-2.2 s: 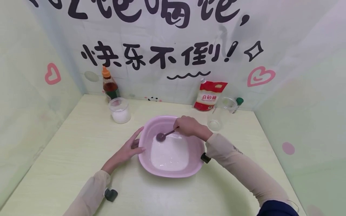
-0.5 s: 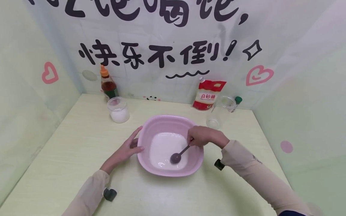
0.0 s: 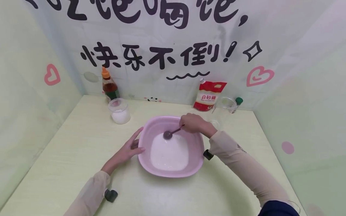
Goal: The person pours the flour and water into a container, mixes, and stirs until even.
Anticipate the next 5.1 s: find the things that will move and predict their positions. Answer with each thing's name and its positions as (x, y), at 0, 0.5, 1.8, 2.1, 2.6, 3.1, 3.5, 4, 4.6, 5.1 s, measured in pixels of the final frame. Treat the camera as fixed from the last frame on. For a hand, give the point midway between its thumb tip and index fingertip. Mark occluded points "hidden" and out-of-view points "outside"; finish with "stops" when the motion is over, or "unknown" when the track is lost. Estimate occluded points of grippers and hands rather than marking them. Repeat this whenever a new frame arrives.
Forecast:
dark gray-purple spoon: (171, 133) (166, 161) (176, 161) (190, 141) (161, 136) (172, 162) (189, 142) (163, 141) (189, 154) (175, 132)
right hand: (183, 129) (179, 152) (188, 152) (199, 136) (173, 133) (184, 154) (199, 134) (174, 136) (197, 145) (187, 127)

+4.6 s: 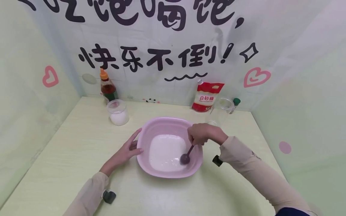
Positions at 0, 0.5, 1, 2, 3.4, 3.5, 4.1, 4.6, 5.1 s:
dark gray-purple spoon: (187, 155) (174, 133) (159, 158) (169, 142) (159, 150) (160, 158) (182, 134) (160, 141) (172, 162)
right hand: (195, 145) (185, 128) (171, 151) (179, 137) (171, 143) (172, 148) (193, 128) (172, 137) (183, 152)

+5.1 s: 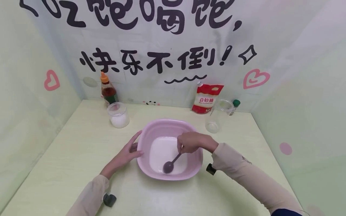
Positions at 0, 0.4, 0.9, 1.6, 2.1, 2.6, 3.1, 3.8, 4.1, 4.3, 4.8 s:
dark gray-purple spoon: (172, 163) (185, 140) (160, 143) (187, 149) (178, 133) (159, 147) (184, 158) (163, 139) (159, 155) (166, 164) (185, 138)
right hand: (183, 154) (193, 133) (172, 138) (192, 137) (182, 126) (170, 143) (191, 149) (173, 137) (171, 152) (179, 157) (196, 135)

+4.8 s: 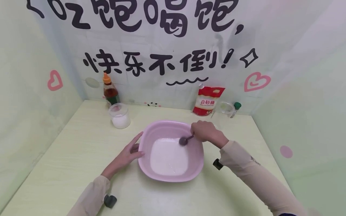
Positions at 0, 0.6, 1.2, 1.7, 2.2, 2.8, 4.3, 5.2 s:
dark gray-purple spoon: (187, 139) (160, 153) (187, 148) (167, 147) (180, 163) (170, 139) (161, 150) (181, 138)
right hand: (197, 136) (172, 150) (196, 143) (177, 144) (191, 155) (182, 137) (171, 147) (191, 134)

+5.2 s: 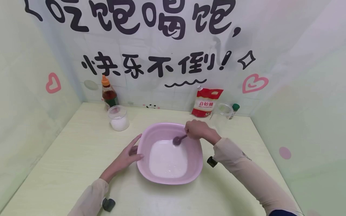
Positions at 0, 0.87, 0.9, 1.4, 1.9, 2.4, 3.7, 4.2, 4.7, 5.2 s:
dark gray-purple spoon: (180, 139) (174, 168) (177, 167) (184, 145) (163, 154) (184, 154) (184, 147) (164, 143) (172, 166) (179, 140)
right hand: (190, 136) (185, 160) (187, 159) (190, 133) (174, 147) (192, 145) (193, 140) (175, 140) (183, 156) (190, 136)

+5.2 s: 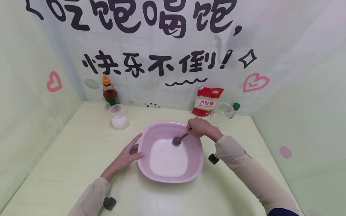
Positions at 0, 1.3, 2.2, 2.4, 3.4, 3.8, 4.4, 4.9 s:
dark gray-purple spoon: (180, 139) (187, 148) (160, 162) (169, 167) (169, 137) (164, 165) (187, 150) (164, 141)
right hand: (191, 135) (195, 141) (172, 156) (180, 159) (179, 135) (175, 157) (196, 143) (175, 139)

